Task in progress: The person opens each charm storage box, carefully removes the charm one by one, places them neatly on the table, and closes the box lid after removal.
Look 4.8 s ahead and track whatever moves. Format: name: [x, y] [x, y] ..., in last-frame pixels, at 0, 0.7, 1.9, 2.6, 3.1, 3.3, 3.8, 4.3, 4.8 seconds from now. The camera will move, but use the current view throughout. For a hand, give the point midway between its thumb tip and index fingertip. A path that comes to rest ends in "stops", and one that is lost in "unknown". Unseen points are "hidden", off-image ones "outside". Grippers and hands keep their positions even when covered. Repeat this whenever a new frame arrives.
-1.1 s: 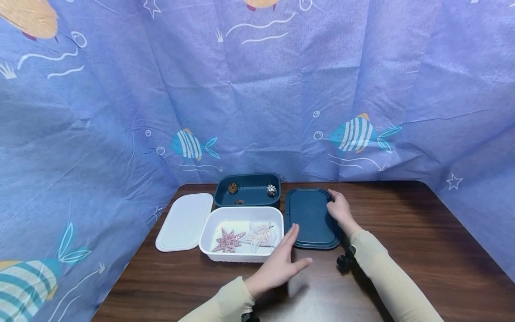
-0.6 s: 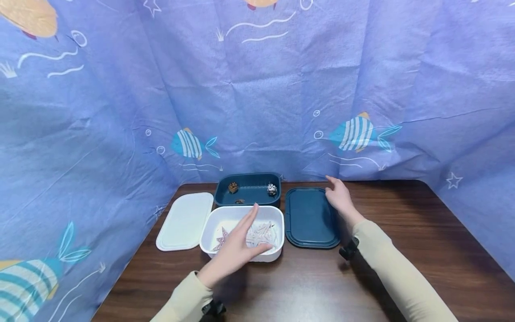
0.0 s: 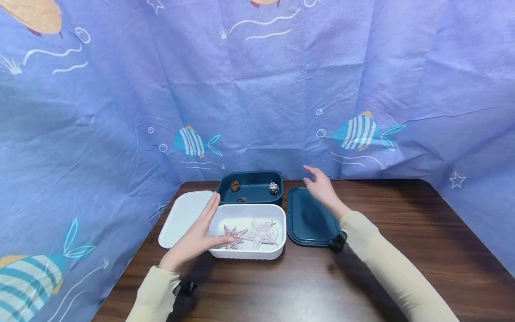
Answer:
left hand: [225, 217] [220, 232] [218, 229] unknown
right hand: [305, 172] [272, 175] [247, 207] [250, 220] [253, 221] [255, 221] [261, 221] [268, 220] [271, 212]

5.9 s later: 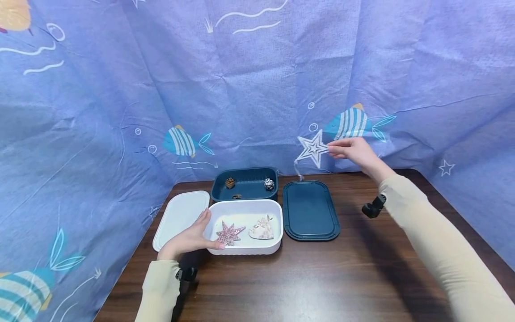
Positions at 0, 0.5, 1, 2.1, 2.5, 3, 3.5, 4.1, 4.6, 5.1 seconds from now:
white cut-out star charm: [313, 148] [367, 144] [372, 162] [350, 187] [347, 190] stops
right hand: [330, 145] [383, 145] [388, 164] [366, 183] [362, 186] [360, 184] [360, 183] [360, 182] [359, 168] [347, 155]

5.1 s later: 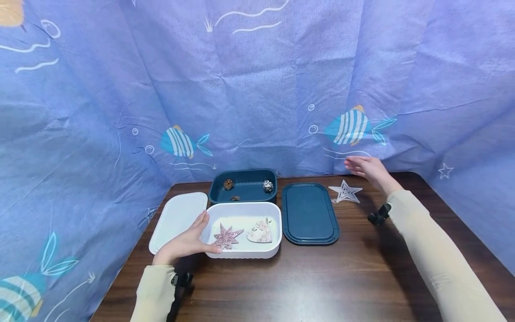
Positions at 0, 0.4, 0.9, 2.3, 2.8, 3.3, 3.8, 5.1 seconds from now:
cream heart charm: [260, 233] [260, 233] [260, 233] [260, 233] [260, 233] [260, 235] [261, 237] [261, 200]
right hand: [347, 158] [327, 158] [288, 160] [239, 211] [247, 227] [258, 233] [263, 235] [262, 193]

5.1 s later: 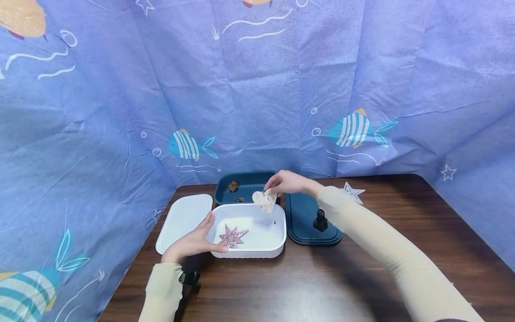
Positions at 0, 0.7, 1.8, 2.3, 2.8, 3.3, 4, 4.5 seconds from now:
cream heart charm: [265, 200] [307, 159] [371, 161] [381, 178] [380, 190] stops
right hand: [266, 193] [312, 151] [382, 151] [392, 167] [392, 180] [391, 186] stops

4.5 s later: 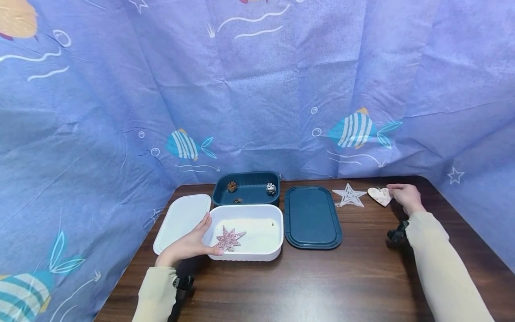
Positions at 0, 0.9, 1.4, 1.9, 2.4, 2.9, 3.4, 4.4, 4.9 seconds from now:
right hand: [393, 190] [391, 190] [390, 191] [389, 191] [389, 191] [395, 183] [399, 160] [372, 122] [336, 108]

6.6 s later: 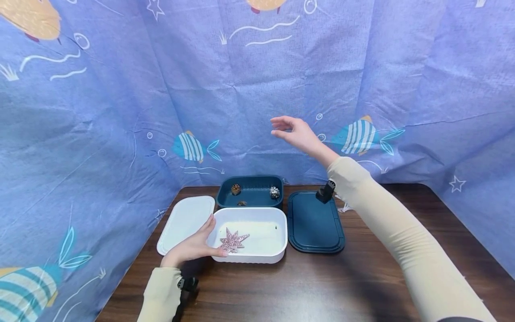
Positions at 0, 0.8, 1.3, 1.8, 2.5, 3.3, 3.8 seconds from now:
right hand: [271, 126] [243, 169] [236, 197] [236, 217] [239, 234] [241, 248] [245, 250]

